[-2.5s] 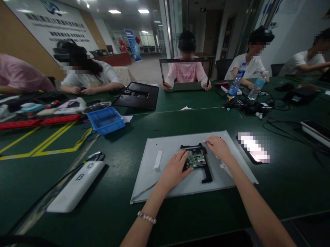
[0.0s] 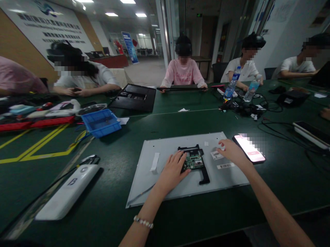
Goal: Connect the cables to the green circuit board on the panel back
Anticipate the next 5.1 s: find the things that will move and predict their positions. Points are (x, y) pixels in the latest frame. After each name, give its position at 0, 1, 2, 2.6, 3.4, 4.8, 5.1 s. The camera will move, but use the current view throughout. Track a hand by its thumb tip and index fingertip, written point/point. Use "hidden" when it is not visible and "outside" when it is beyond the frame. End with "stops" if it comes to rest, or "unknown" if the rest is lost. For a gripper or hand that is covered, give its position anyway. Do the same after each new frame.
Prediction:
small white tape piece: (219, 150) hidden (221, 150) (208, 159) (205, 160) (207, 163) (207, 163)
left hand: (189, 170)/(188, 154) (189, 172)/(191, 159) (198, 172)/(202, 159) (203, 168)/(207, 160) (204, 169)/(207, 164) (161, 158)/(161, 158) (161, 159)/(160, 158)
right hand: (218, 149)/(219, 145) (186, 149)/(183, 150) (225, 152)/(220, 151) (210, 159)/(210, 158) (210, 163)/(206, 162) (210, 159)/(204, 157) (183, 176)/(176, 166)

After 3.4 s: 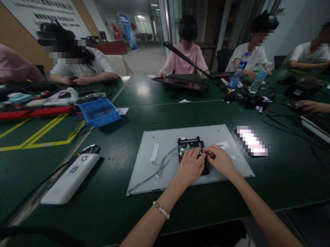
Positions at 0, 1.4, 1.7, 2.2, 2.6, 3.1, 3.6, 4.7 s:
long white tape strip: (155, 152) hidden hidden (160, 163) (165, 164) (166, 165) (169, 169) (169, 166)
left hand: (203, 161)/(206, 156) (158, 150)/(159, 149) (159, 151)/(158, 150) (160, 156)/(161, 155) (163, 163)/(166, 156) (169, 167)/(166, 157) (171, 170)/(165, 155) (160, 158)/(163, 155)
right hand: (209, 155)/(205, 154) (209, 151)/(203, 149) (180, 168)/(173, 158) (167, 185)/(163, 173) (168, 188)/(164, 174) (168, 213)/(166, 178) (174, 216)/(170, 185) (213, 151)/(210, 150)

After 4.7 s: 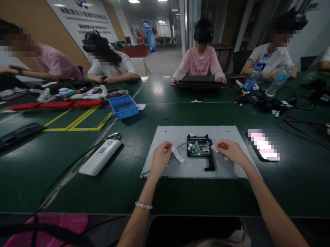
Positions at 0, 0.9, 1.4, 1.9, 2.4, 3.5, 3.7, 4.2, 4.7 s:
long white tape strip: (177, 154) (163, 143) stops
small white tape piece: (192, 135) (192, 135) (192, 135) (192, 135) (192, 135) (192, 135) (192, 135) (192, 135) (188, 126)
small white tape piece: (214, 148) (225, 143) (226, 143) (225, 142) hidden (226, 143) stops
left hand: (170, 147)/(173, 146) (192, 135)/(192, 138) (193, 135)/(191, 138) (192, 127)/(192, 130) (171, 141)/(166, 132) (192, 147)/(189, 130) (191, 155)/(190, 132) stops
right hand: (220, 148)/(217, 147) (228, 142)/(226, 140) (229, 142)/(227, 139) (228, 142)/(225, 139) (215, 150)/(214, 136) (208, 154)/(204, 143) (207, 153)/(204, 143) (201, 133)/(198, 128) (191, 130)/(192, 132)

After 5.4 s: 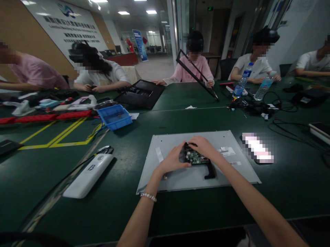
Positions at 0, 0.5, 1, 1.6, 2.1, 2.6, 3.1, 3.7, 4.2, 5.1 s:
small white tape piece: (223, 149) (223, 147) (227, 146) (228, 150) (227, 149) (216, 154) (212, 153) (210, 154) (212, 157) (212, 157)
left hand: (189, 166)/(186, 142) (188, 165)/(185, 141) (187, 153)/(186, 139) (188, 142)/(189, 144) (189, 139)/(189, 142) (204, 156)/(210, 151) (207, 160)/(212, 155) (209, 162)/(212, 158) (209, 162)/(214, 155) (188, 135)/(188, 136)
right hand: (189, 145)/(188, 145) (225, 147)/(222, 142) (228, 149)/(226, 146) (230, 152)/(227, 151) (230, 151)/(227, 150) (220, 154)/(216, 147) (215, 154)/(211, 148) (215, 155)/(211, 153) (221, 154)/(216, 153) (222, 155)/(216, 153)

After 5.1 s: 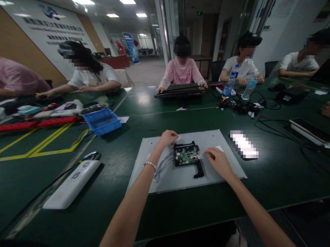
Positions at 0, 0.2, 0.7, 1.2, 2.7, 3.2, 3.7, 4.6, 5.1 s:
long white tape strip: (149, 158) (149, 158) (149, 158) hidden (161, 165) (163, 165) (162, 165) (163, 166) (165, 168)
left hand: (178, 138)/(178, 138) (179, 141)/(178, 142) (179, 143)/(178, 143) (170, 136)/(171, 135) (160, 156)/(161, 156) (161, 157)/(163, 156) (156, 157)/(159, 153) (163, 171)/(163, 165) (164, 174)/(164, 165)
right hand: (210, 155)/(204, 154) (209, 156)/(204, 155) (210, 156)/(204, 155) (211, 156)/(205, 155) (169, 180)/(163, 172) (167, 183)/(164, 183) (166, 188)/(162, 182) (163, 216)/(162, 192) (182, 202)/(175, 186)

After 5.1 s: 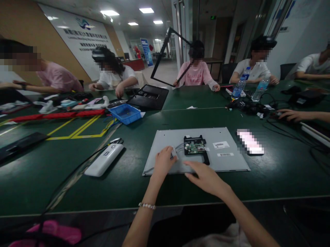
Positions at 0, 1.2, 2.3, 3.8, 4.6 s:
long white tape strip: (174, 154) (167, 144) stops
small white tape piece: (207, 149) (217, 142) (214, 142) (216, 142) hidden
left hand: (174, 157)/(174, 150) (169, 149)/(169, 150) (187, 130)/(188, 131) (164, 142)/(169, 140) (187, 155)/(185, 133)
right hand: (189, 175)/(184, 163) (220, 141)/(220, 139) (216, 142)/(213, 140) (217, 144)/(214, 139) (192, 135)/(191, 134)

